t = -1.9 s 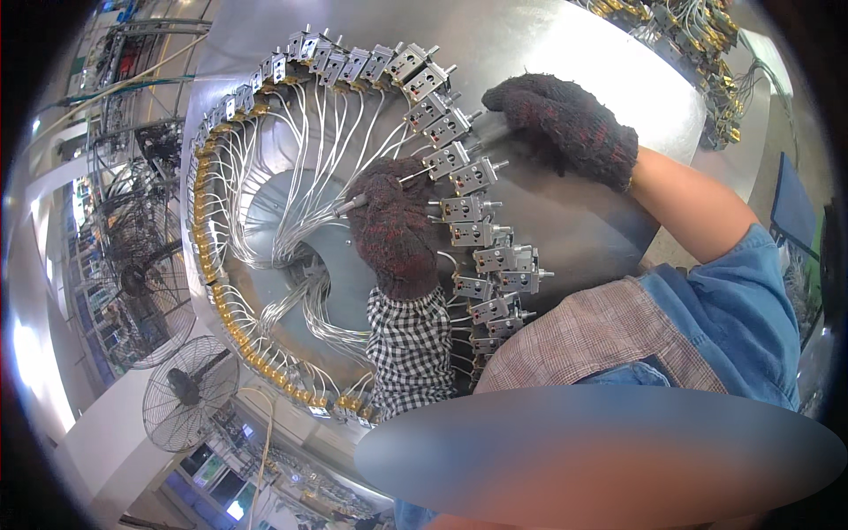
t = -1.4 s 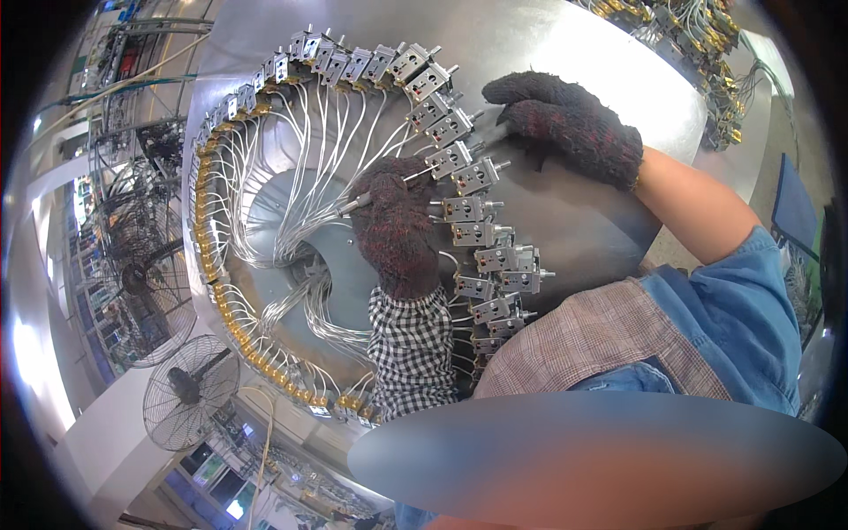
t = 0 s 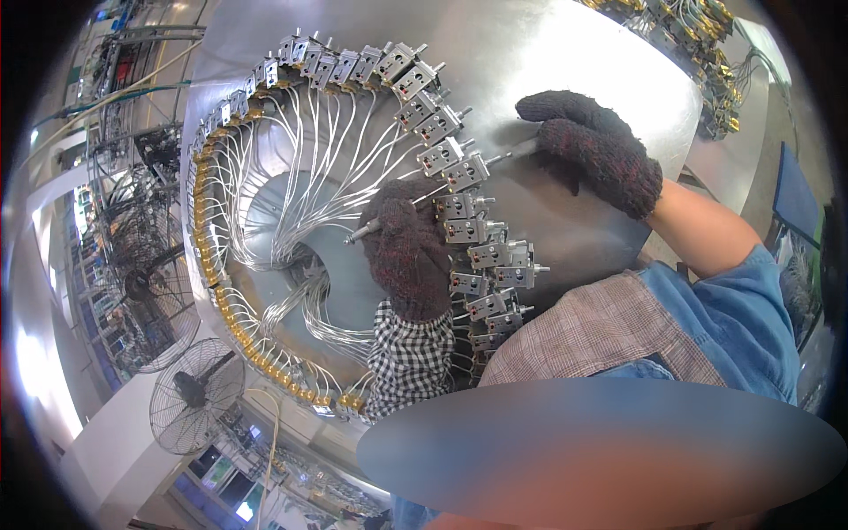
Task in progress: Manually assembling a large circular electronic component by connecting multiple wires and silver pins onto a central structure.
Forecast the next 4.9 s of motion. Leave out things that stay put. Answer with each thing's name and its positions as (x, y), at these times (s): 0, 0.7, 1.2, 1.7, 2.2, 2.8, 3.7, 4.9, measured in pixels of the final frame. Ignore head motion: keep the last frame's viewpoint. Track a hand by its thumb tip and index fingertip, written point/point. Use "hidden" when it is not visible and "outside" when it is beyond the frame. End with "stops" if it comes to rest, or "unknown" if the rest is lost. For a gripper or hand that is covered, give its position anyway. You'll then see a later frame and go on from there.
gray-handled adjusting driver: (527, 147) (511, 151) (510, 149) (508, 150) (506, 152) (503, 153) (502, 152) (503, 195)
left hand: (428, 199)/(420, 186) (390, 202)/(415, 186) (390, 195)/(413, 180) (385, 197)/(402, 179) (380, 197)/(403, 182) (380, 202)/(402, 183) (392, 198)/(404, 185) (382, 218)/(401, 197)
right hand: (550, 129)/(527, 114) (533, 126)/(513, 116) (527, 116)/(511, 111) (524, 122)/(506, 123) (531, 129)/(508, 116) (523, 130)/(503, 114) (519, 121)/(501, 108) (526, 202)/(516, 163)

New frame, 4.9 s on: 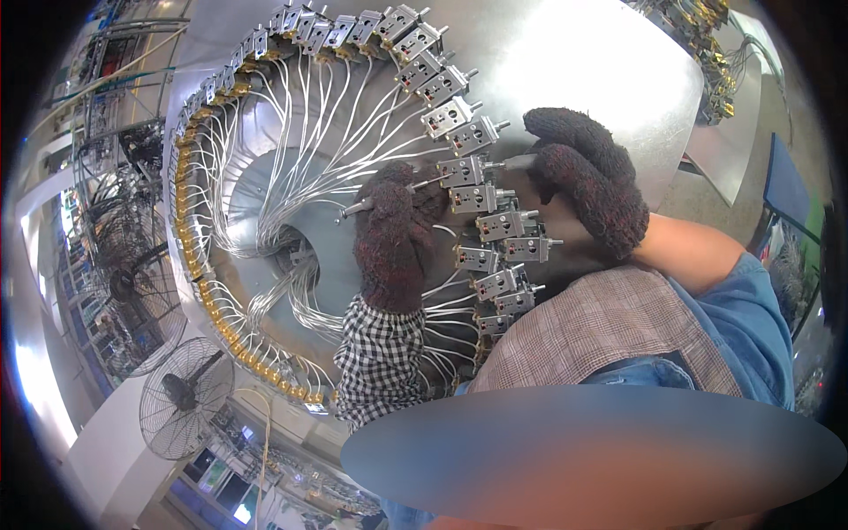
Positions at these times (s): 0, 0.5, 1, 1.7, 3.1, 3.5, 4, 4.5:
slim metal screwdriver: (390, 196) (388, 183) (387, 179) (390, 176) (389, 172) (388, 171) (387, 172) (389, 204)
gray-handled adjusting driver: (522, 162) (522, 165) (519, 159) (523, 158) (521, 157) (519, 156) (519, 154) (541, 173)
left hand: (386, 188)/(405, 167) (383, 173)/(401, 156) (388, 166)/(408, 148) (387, 164)/(407, 150) (389, 159)/(402, 144) (388, 157)/(404, 143) (389, 158)/(405, 144) (400, 199)/(412, 174)
right hand: (547, 170)/(534, 129) (539, 185)/(535, 140) (543, 180)/(531, 133) (543, 148)/(529, 123) (539, 162)/(538, 114) (546, 149)/(533, 118) (548, 142)/(536, 105) (570, 172)/(560, 127)

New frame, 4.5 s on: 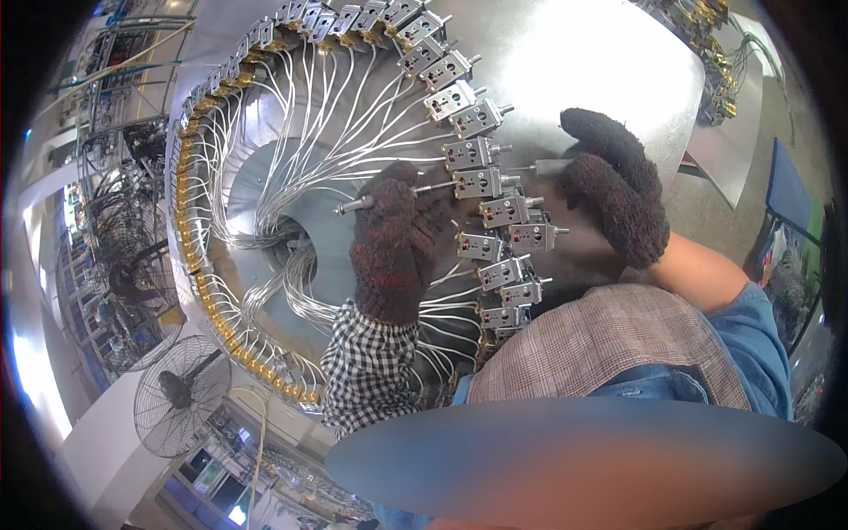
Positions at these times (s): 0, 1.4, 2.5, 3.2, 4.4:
gray-handled adjusting driver: (551, 167) (535, 175) (532, 176) (531, 177) (539, 174)
left hand: (405, 190)/(418, 166) (412, 178)/(414, 157) (393, 172)/(411, 158) (391, 168)/(411, 158) (392, 180)/(414, 164)
right hand: (581, 165)/(570, 120) (555, 186)/(551, 143) (560, 189)/(551, 153) (559, 183)/(551, 162) (573, 176)/(560, 128)

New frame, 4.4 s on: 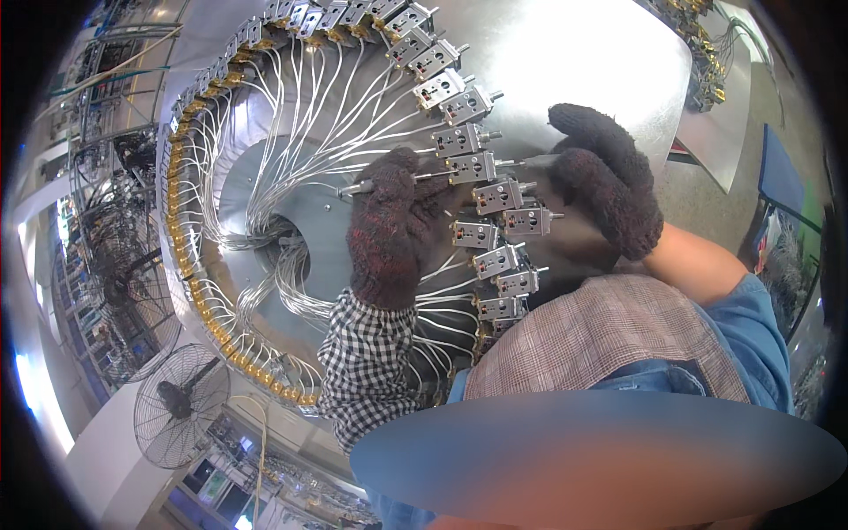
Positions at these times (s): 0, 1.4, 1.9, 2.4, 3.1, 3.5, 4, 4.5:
slim metal screwdriver: (392, 182) (417, 219) stops
gray-handled adjusting driver: (542, 162) (549, 182) stops
left hand: (392, 171)/(413, 155) (421, 214)/(438, 194) (421, 216)/(439, 194) (430, 217)/(446, 198) (417, 211)/(432, 194) (437, 217)/(444, 199) (412, 212)/(426, 190) (420, 218)/(430, 193)
right hand: (576, 162)/(561, 116) (576, 176)/(557, 133) (575, 171)/(558, 136) (581, 174)/(558, 137) (562, 186)/(557, 153) (571, 173)/(552, 143) (571, 168)/(554, 135) (562, 187)/(554, 145)

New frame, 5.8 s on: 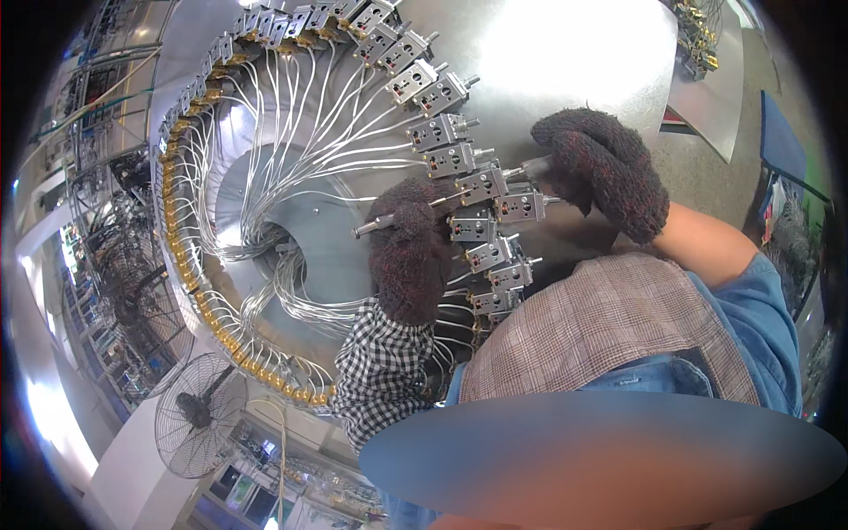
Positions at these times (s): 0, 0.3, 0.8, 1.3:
left hand: (441, 214)/(438, 194) (415, 208)/(418, 188) (421, 207)/(419, 183) (398, 203)/(418, 188)

